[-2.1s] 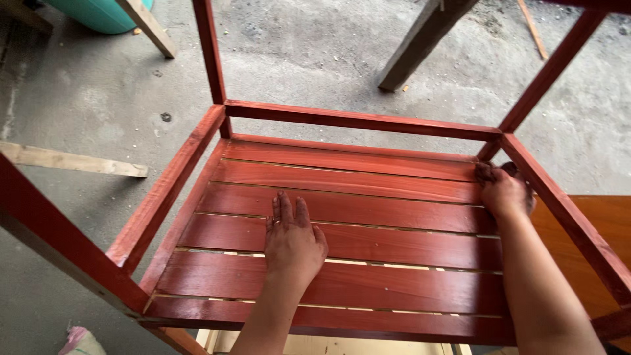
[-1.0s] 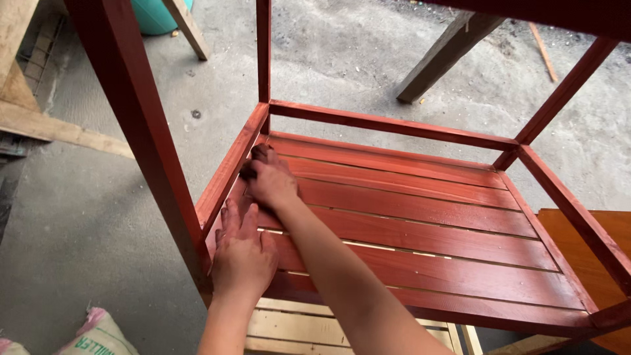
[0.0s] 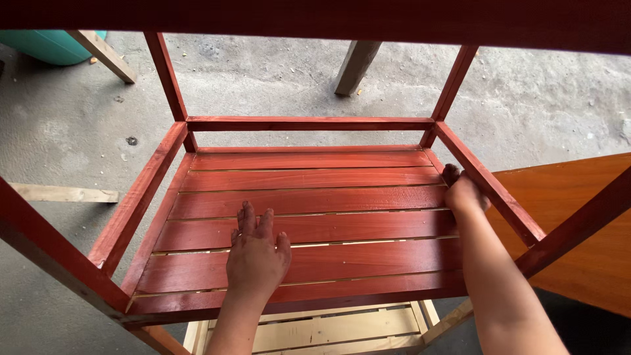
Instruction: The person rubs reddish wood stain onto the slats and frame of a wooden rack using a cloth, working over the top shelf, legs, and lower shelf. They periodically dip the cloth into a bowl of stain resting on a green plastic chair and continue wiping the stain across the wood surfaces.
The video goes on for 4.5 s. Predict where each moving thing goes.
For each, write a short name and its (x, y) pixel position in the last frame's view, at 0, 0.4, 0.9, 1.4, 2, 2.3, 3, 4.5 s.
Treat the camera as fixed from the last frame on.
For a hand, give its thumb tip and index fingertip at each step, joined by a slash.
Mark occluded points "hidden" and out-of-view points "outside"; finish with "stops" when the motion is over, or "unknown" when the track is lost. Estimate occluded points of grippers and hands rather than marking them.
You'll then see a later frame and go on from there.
dark red-brown stained cloth: (456, 178) (452, 176) (446, 163) (292, 215) (400, 235) (454, 243) (369, 233) (295, 278)
left hand: (281, 234)/(265, 211) (292, 241)/(277, 216) (329, 251)/(322, 223) (297, 212)/(310, 205) (421, 248)/(395, 232) (487, 266)/(469, 241) (375, 250)/(359, 236) (283, 267)/(274, 250)
right hand: (450, 178)/(462, 173) (447, 183)/(450, 172) (451, 164)/(456, 154) (325, 218)/(311, 205) (577, 250)/(569, 239) (581, 249)/(571, 238) (487, 238)/(477, 226) (285, 285)/(293, 242)

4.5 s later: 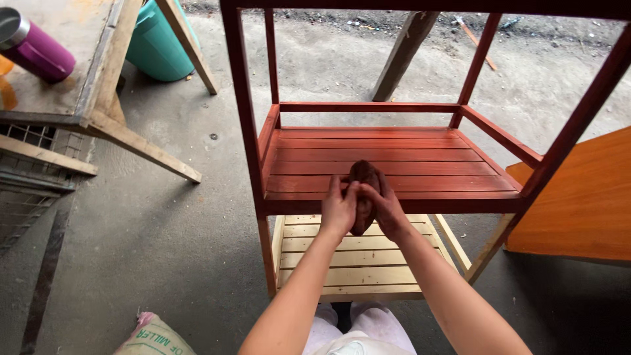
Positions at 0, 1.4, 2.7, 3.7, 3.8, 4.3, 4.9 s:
dark red-brown stained cloth: (363, 193) (280, 204) (529, 217) (478, 211) (474, 209) (484, 224) (475, 240)
left hand: (355, 184)/(345, 180) (246, 223)/(245, 209) (411, 229)/(414, 221) (469, 183)/(456, 186) (466, 184)/(453, 184) (473, 194)/(472, 197) (465, 218)/(475, 215)
right hand: (359, 189)/(361, 169) (275, 231)/(262, 215) (525, 235)/(527, 215) (492, 224)/(498, 182) (482, 225)/(489, 181) (513, 188)/(492, 190) (502, 217)/(493, 212)

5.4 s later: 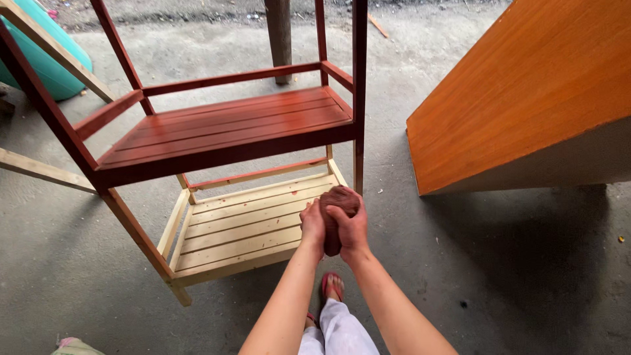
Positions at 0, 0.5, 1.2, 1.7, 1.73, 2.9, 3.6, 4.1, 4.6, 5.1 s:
dark red-brown stained cloth: (336, 212) (370, 133) (364, 197) (361, 198) (363, 188) (363, 205) (361, 252) (361, 262) (356, 239) (348, 253)
left hand: (314, 197)/(323, 200) (331, 190)/(319, 172) (332, 208)/(325, 191) (325, 218)/(315, 201) (325, 218)/(314, 201) (323, 217)/(315, 199) (324, 218)/(315, 201) (324, 218)/(314, 202) (325, 221)/(317, 206) (326, 222)/(318, 208)
right hand: (329, 207)/(344, 186) (354, 136)/(380, 117) (356, 197)/(369, 185) (355, 194)/(366, 190) (356, 183)/(367, 179) (359, 199)/(367, 195) (356, 246)/(363, 242) (355, 259)/(363, 253) (350, 240)/(358, 235) (346, 259)/(343, 255)

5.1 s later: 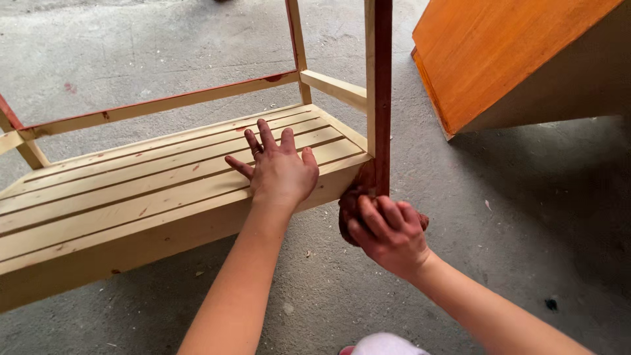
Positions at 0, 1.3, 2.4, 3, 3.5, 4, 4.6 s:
dark red-brown stained cloth: (359, 211) (345, 195) (346, 206) (351, 253) (354, 221) (363, 215) (375, 212)
left hand: (305, 152)/(286, 131) (295, 134)/(275, 112) (302, 141)/(290, 119) (304, 132)/(315, 111) (334, 201)/(336, 200) (352, 183)/(354, 174) (357, 176)/(347, 162)
right hand: (356, 227)/(350, 216) (349, 213)/(347, 208) (342, 228)/(342, 218) (355, 265)/(347, 243) (374, 205)/(367, 196) (390, 207)/(393, 204) (399, 195)/(399, 191)

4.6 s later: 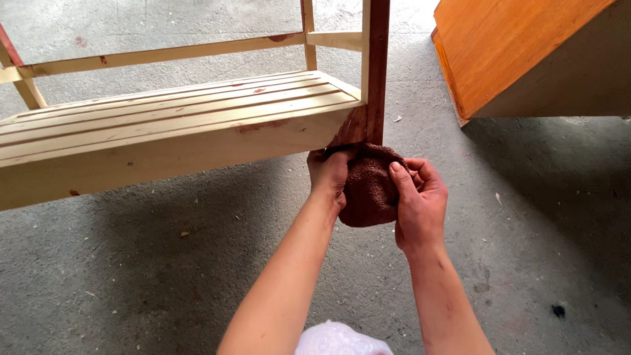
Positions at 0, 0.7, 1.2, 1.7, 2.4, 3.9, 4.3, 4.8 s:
dark red-brown stained cloth: (370, 185) (392, 198) (389, 198) (395, 194) (433, 204) (379, 155) (381, 151) (383, 160)
left hand: (355, 146)/(346, 132) (372, 151)/(353, 148) (375, 158)/(365, 156) (385, 157)/(374, 154) (415, 172)/(405, 146) (339, 150)/(339, 147) (341, 148)/(343, 141) (353, 147)/(355, 136)
right hand: (396, 165)/(396, 162) (438, 190)/(435, 188) (423, 207)/(423, 201) (427, 203)/(424, 196) (427, 204)/(431, 165) (380, 132)/(365, 129) (380, 122)/(375, 123) (384, 153)/(373, 131)

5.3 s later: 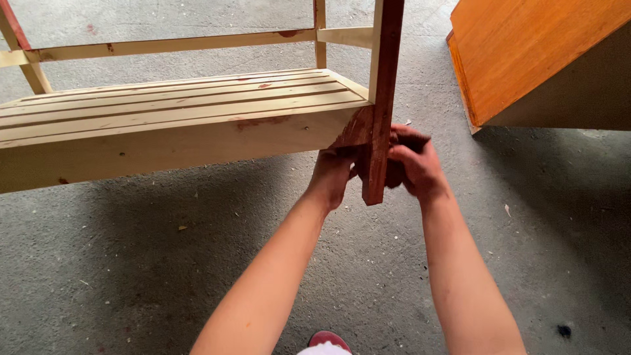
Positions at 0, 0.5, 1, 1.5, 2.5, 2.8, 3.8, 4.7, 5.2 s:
dark red-brown stained cloth: (392, 163) (382, 190) (382, 226) (420, 127) (252, 142) (394, 112) (380, 100) (174, 134) (1, 158)
left hand: (361, 154)/(366, 143) (357, 173)/(367, 165) (367, 213)/(374, 208) (308, 196)/(305, 196) (1, 111)/outside (7, 109)/outside (16, 98)/(2, 81) outside outside
right hand: (390, 153)/(382, 133) (391, 187)/(381, 161) (393, 231)/(387, 205) (423, 131)/(458, 94) (236, 133)/(220, 118) (381, 104)/(406, 83) (355, 105)/(379, 90) (175, 162)/(145, 143) (17, 219)/outside

